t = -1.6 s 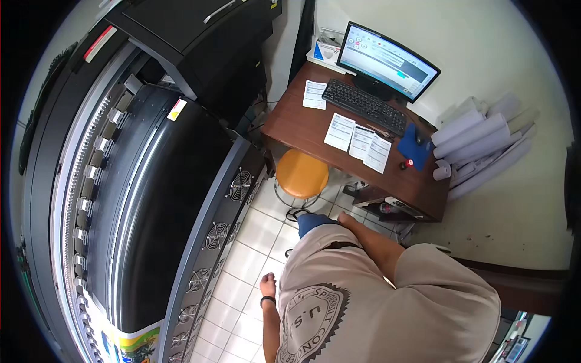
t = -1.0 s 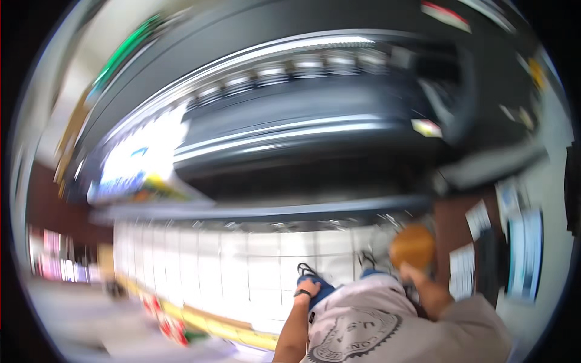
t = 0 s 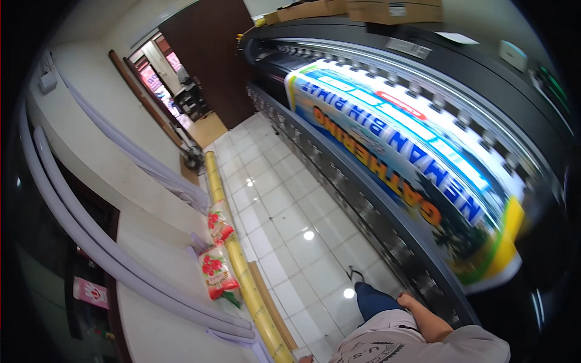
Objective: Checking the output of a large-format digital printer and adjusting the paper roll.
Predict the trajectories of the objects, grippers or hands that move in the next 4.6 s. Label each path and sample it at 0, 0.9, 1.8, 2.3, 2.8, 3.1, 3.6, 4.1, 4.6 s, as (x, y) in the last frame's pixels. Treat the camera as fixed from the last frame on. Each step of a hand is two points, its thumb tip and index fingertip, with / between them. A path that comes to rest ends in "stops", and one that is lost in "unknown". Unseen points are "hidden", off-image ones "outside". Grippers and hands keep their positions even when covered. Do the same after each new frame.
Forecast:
left hand: (300, 347)/(301, 351) (245, 218)/(247, 227) (228, 164)/(229, 168) (222, 108)/(223, 109) (240, 51)/(242, 50) (242, 46)/(243, 45) stops
right hand: (398, 300)/(397, 297) (334, 207)/(337, 208) (252, 120)/(255, 121) (256, 101)/(258, 104) (274, 92)/(274, 96) (278, 90)/(278, 91) (276, 88)/(277, 88) (275, 86)/(274, 86) (274, 85)/(273, 86)

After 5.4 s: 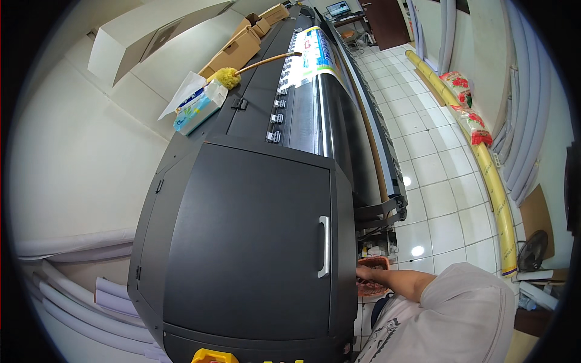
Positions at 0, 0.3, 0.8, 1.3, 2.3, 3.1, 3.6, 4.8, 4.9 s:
right hand: (349, 272)/(351, 277) (349, 272)/(351, 276) (346, 272)/(348, 277) (351, 277)/(353, 276) (353, 276)/(356, 280) (356, 276)/(359, 281) (360, 274)/(362, 279) (382, 210)/(380, 199) (385, 216)/(382, 198)

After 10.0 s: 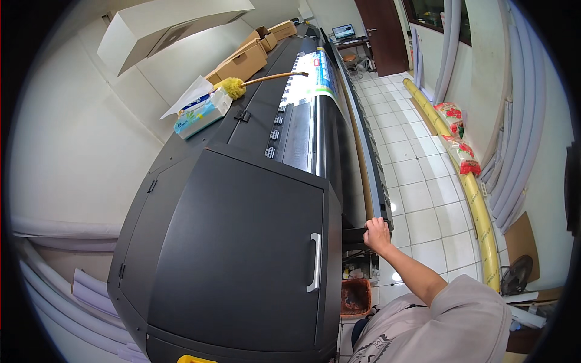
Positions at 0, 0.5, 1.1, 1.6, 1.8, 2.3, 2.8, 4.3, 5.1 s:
right hand: (369, 232)/(368, 227) (377, 218)/(377, 213) (377, 219)/(380, 214) (376, 216)/(385, 210) stops

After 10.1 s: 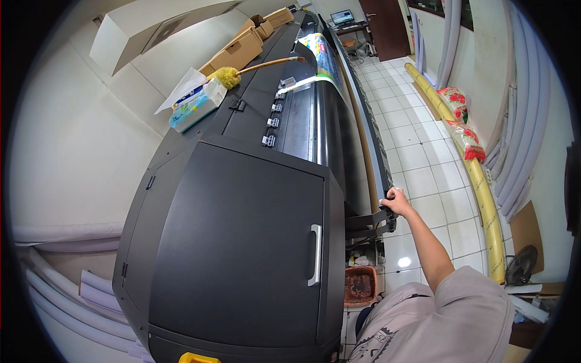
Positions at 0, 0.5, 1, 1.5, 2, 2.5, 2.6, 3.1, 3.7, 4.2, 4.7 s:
left hand: outside outside outside outside outside outside outside outside (312, 356)/outside (388, 194)/(373, 188) (369, 128)/(354, 124)
right hand: (380, 202)/(389, 197) (381, 202)/(389, 197) (380, 202)/(389, 198) (381, 201)/(389, 197) (380, 201)/(389, 198) (380, 201)/(389, 198) (381, 201)/(389, 198) (406, 230)/(414, 235) (420, 235)/(421, 236) (476, 213)/(478, 215) (457, 157)/(457, 161)

